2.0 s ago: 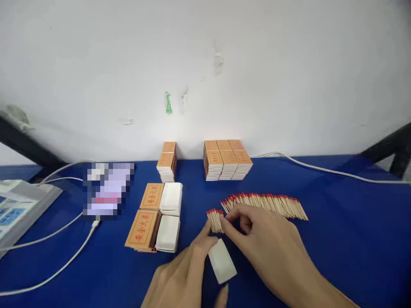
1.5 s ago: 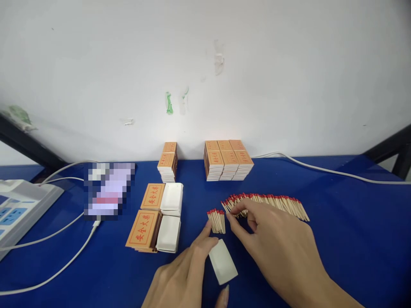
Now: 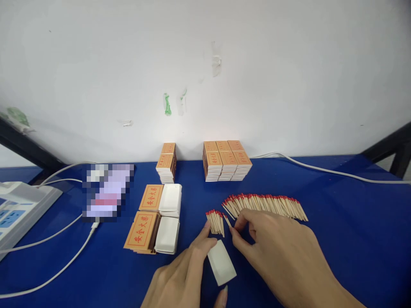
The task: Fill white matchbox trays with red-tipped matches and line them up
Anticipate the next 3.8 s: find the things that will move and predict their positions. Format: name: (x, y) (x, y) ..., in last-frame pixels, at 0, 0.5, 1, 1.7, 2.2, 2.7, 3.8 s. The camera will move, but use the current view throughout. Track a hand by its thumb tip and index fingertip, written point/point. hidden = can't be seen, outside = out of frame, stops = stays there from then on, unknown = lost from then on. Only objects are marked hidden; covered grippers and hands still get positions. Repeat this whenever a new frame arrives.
left hand: (225, 254)/(220, 221) (226, 252)/(221, 222) (222, 292)/(217, 236) (210, 290)/(219, 234) (208, 287)/(219, 235) (228, 285)/(221, 240) (210, 289)/(219, 236)
right hand: (240, 228)/(242, 239) (236, 237)/(238, 238) (230, 229)/(238, 235) (233, 221)/(226, 210) (229, 221)/(217, 212) (233, 221)/(238, 229) (236, 224)/(238, 232)

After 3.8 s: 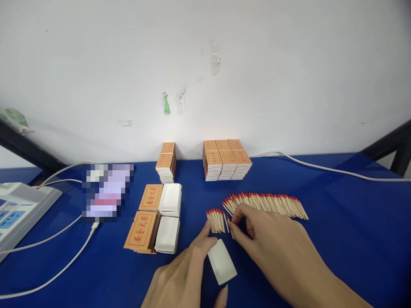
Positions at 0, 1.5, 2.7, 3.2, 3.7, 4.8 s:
left hand: (210, 288)/(219, 235) (225, 255)/(221, 223) (223, 248)/(220, 224) (224, 273)/(217, 229) (215, 290)/(218, 239) (226, 255)/(220, 222)
right hand: (236, 223)/(238, 231) (240, 212)/(237, 214) (229, 220)/(236, 232) (230, 222)/(234, 233) (230, 221)/(236, 232) (233, 218)/(236, 229)

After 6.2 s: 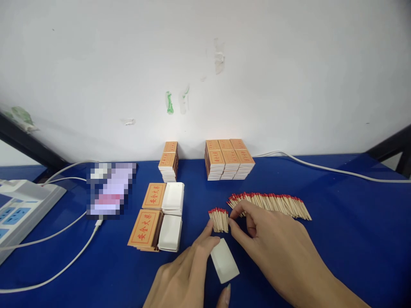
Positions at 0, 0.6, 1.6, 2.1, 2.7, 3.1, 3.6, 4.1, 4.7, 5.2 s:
single red-tipped match: hidden (232, 210) (227, 216) (224, 219) (223, 214) hidden hidden hidden hidden hidden
left hand: (228, 249)/(223, 222) (228, 249)/(222, 223) (226, 285)/(222, 236) (212, 285)/(221, 238) (213, 285)/(223, 237) (224, 247)/(221, 220) (223, 245)/(221, 221) (223, 243)/(220, 222) (224, 240)/(220, 219) (221, 240)/(218, 222)
right hand: (233, 217)/(236, 224) (241, 210)/(237, 209) (233, 218)/(238, 229) (224, 216)/(235, 233) (229, 212)/(237, 233) (242, 207)/(241, 211) (245, 214)/(242, 220) (244, 211)/(242, 218) (242, 212)/(240, 217) (241, 214)/(242, 222)

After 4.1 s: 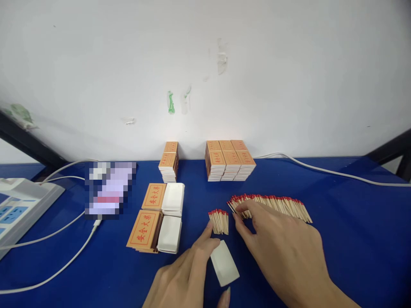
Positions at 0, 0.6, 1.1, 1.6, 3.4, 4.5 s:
left hand: (223, 245)/(220, 224) (224, 241)/(220, 220) (221, 242)/(218, 224) (222, 241)/(219, 222) (90, 162)/(104, 152) (97, 181)/(108, 174)
right hand: (245, 213)/(242, 220) (242, 214)/(240, 218) (241, 216)/(242, 223) (235, 219)/(241, 230) (239, 200)/(244, 220) (237, 201)/(244, 221)

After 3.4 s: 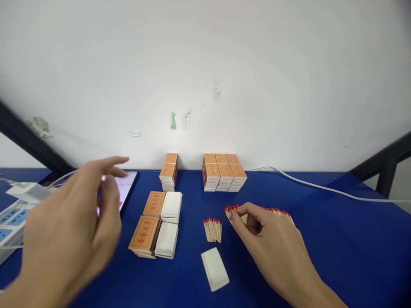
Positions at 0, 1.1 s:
left hand: (106, 172)/(116, 162) (104, 187)/(113, 181)

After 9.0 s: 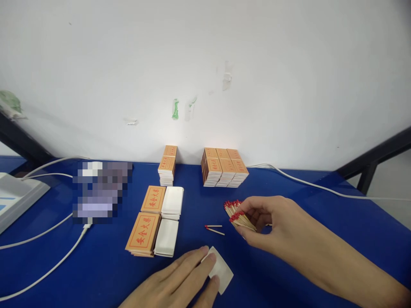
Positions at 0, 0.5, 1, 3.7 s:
small bunch of red-tipped matches: (243, 222) (231, 264) (217, 274) (211, 271)
right hand: (236, 224)/(238, 228) (236, 278)/(223, 271) (224, 284)/(209, 275) (219, 225)/(222, 231)

